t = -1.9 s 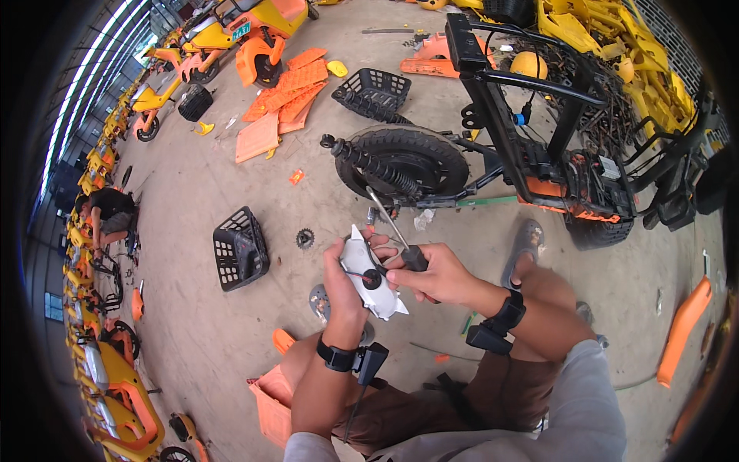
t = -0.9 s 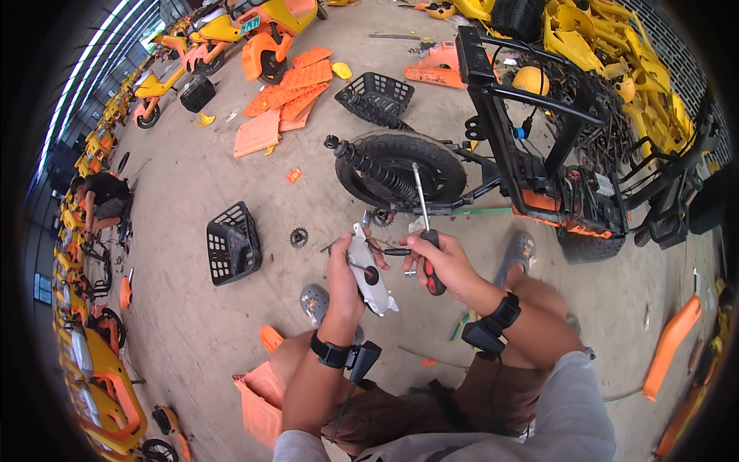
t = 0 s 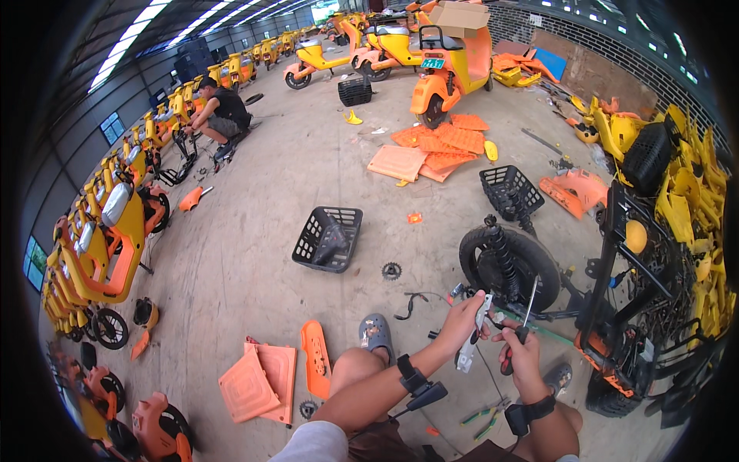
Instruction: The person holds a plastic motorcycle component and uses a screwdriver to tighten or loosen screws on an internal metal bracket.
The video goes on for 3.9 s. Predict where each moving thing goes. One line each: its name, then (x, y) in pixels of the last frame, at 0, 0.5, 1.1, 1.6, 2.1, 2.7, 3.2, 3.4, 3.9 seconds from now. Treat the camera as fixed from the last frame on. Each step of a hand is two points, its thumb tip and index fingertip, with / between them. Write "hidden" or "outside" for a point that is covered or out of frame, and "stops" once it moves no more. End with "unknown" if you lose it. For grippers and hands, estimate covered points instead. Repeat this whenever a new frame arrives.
white plastic motorcycle light housing with wire: (473, 331) (477, 329) (463, 353) (470, 327) (460, 306) (453, 308) (463, 310) (468, 310) (470, 312)
screwdriver with black and red handle: (521, 330) (531, 326) (562, 325) (578, 325) (566, 330) (559, 323) (510, 337) stops
left hand: (479, 290)/(492, 311) (498, 304)/(500, 308) (488, 356)/(492, 317) (474, 331)/(483, 286) (458, 277)/(465, 279) (448, 294)/(461, 286) (456, 314)/(470, 285) (460, 315)/(478, 285) (462, 314)/(480, 285)
right hand: (508, 329)/(503, 324) (516, 325)/(514, 322) (547, 323)/(553, 316) (559, 321)/(563, 315) (547, 327)/(548, 323) (545, 317)/(544, 314) (503, 347)/(510, 326) (502, 350)/(508, 333) (505, 352)/(510, 336)

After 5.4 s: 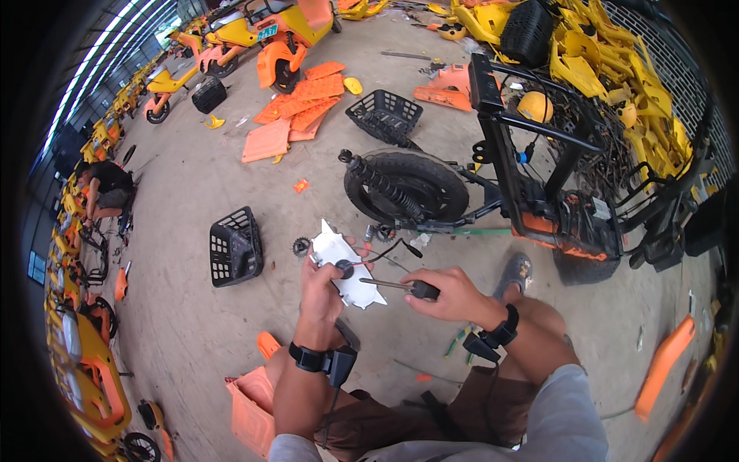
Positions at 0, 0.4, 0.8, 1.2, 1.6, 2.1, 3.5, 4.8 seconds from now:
white plastic motorcycle light housing with wire: (345, 267) (348, 269) (349, 273) (339, 260) (335, 265) (330, 266) (338, 276) (333, 276)
screwdriver with black and red handle: (408, 288) (404, 288) (405, 285) (400, 282) (393, 283) (394, 291) (401, 286) (394, 308)
left hand: (338, 275)/(340, 238) (345, 277)/(342, 237) (348, 276)/(342, 242) (341, 258)/(334, 235) (312, 237)/(333, 235) (301, 236)/(334, 233) (308, 239)/(347, 244) (307, 238)/(341, 245)
right hand: (409, 299)/(406, 282) (410, 300)/(406, 283) (409, 299)/(406, 284) (408, 297)/(401, 274) (412, 298)/(392, 272) (413, 304)/(392, 284) (417, 297)/(400, 279) (407, 316)/(388, 299)

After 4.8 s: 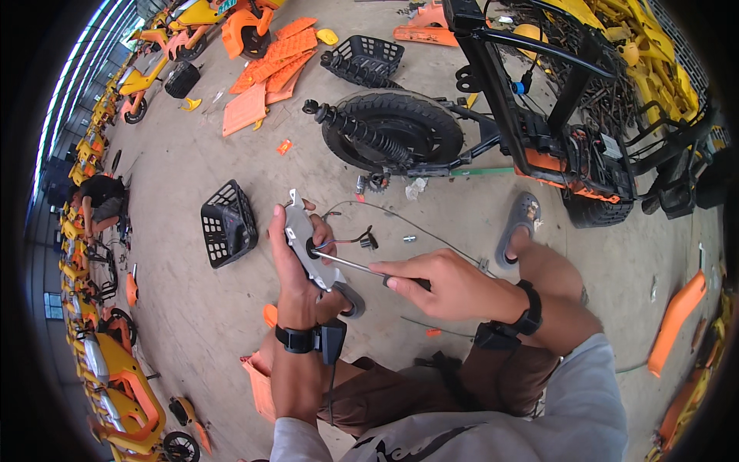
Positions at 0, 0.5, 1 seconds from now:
white plastic motorcycle light housing with wire: (309, 244) (295, 243) (349, 244)
screwdriver with black and red handle: (381, 275) (412, 226) (431, 188)
left hand: (274, 206)/(314, 207) (254, 207)/(295, 202) (365, 232)/(358, 234)
right hand: (397, 283)/(372, 265) (422, 243)/(403, 218) (430, 201)/(434, 175)

